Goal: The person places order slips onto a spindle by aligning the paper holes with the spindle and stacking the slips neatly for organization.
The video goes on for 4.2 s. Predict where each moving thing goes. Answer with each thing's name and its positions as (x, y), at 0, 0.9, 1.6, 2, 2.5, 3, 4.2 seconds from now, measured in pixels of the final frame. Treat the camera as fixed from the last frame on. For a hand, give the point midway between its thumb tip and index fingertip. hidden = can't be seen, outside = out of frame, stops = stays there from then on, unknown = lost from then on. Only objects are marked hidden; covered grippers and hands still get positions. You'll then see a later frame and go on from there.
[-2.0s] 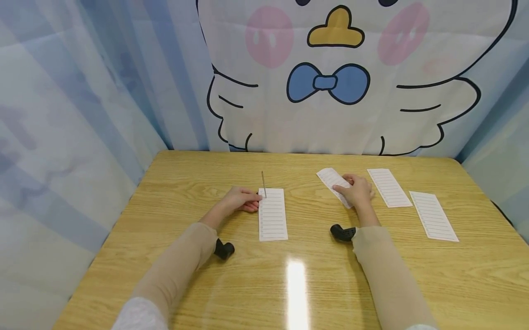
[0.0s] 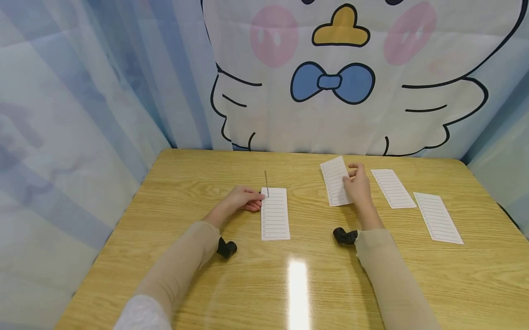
white lined order slip: (337, 182) (332, 180) (316, 179) (304, 179) (288, 180) (278, 183) (273, 188)
left hand: (266, 198) (265, 197) (266, 198) (265, 197) (259, 177) (260, 159) (263, 168)
right hand: (347, 171) (341, 173) (323, 174) (311, 172) (296, 173) (286, 176) (286, 171)

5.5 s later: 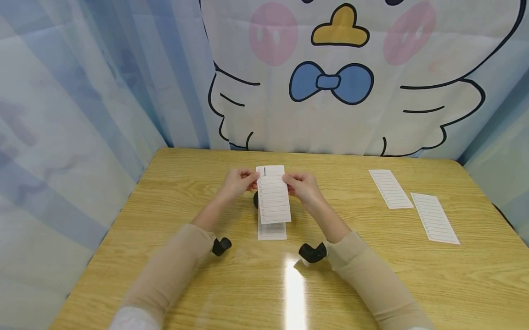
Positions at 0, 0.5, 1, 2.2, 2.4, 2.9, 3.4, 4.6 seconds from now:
white lined order slip: (273, 193) (272, 205) (271, 212) stops
left hand: (262, 175) (263, 188) (263, 194) stops
right hand: (283, 177) (283, 190) (283, 195) (283, 199) (283, 199) (285, 195) (324, 173) (393, 182)

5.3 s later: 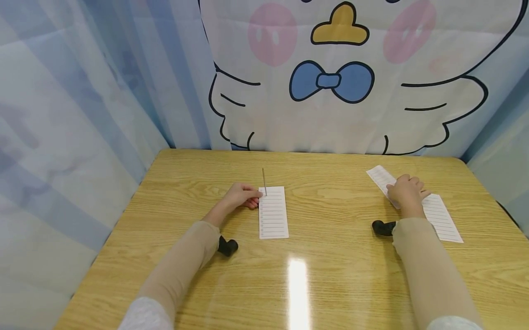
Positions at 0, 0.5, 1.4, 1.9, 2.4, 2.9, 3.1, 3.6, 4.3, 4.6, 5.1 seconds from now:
white lined order slip: (386, 184) (387, 183) (384, 182) (369, 176) (350, 170) (324, 170) (311, 172) (285, 173) (273, 178) (271, 181) (274, 185)
left hand: (263, 195) (263, 195) (263, 195) (263, 195) (263, 195) (263, 196) (263, 195) (261, 193) (254, 161) (257, 166) (260, 168)
right hand: (396, 183) (397, 181) (393, 174) (381, 167) (360, 166) (332, 169) (320, 171) (294, 171) (284, 175) (282, 177) (281, 170)

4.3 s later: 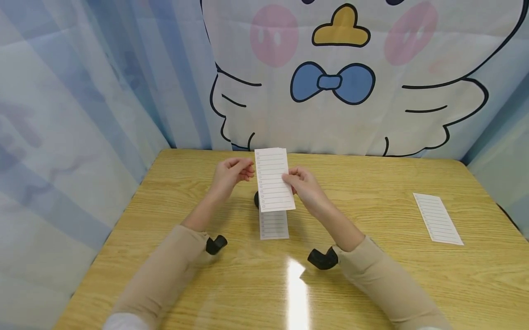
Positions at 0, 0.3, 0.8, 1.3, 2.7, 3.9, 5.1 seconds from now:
white lined order slip: (274, 179) (272, 181) (274, 186) (272, 187) (272, 187) (273, 209) (273, 211)
left hand: (255, 162) (258, 166) (261, 168) (260, 169) (262, 169) (262, 193) (262, 196)
right hand: (285, 175) (282, 178) (281, 171) (282, 171) (280, 173) (280, 196) (281, 198)

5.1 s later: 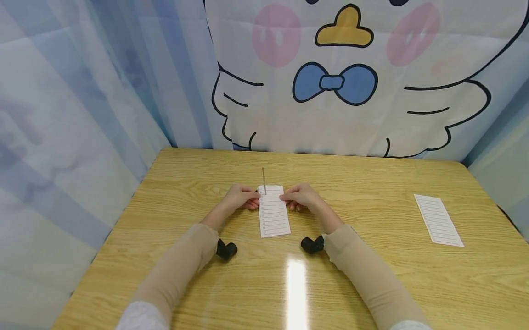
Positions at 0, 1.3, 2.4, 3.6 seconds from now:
right hand: (282, 198) (334, 189) (429, 206) unknown

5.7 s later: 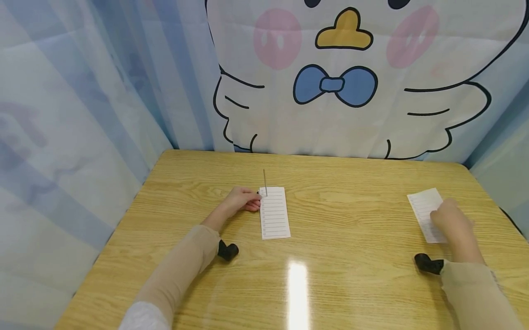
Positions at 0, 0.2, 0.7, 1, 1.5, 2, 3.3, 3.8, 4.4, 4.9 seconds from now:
white lined order slip: hidden hidden hidden (366, 184) (331, 174) (309, 172) (273, 183) stops
left hand: (263, 197) (263, 197) (263, 197) (263, 196) (262, 195) (258, 190) (261, 165) stops

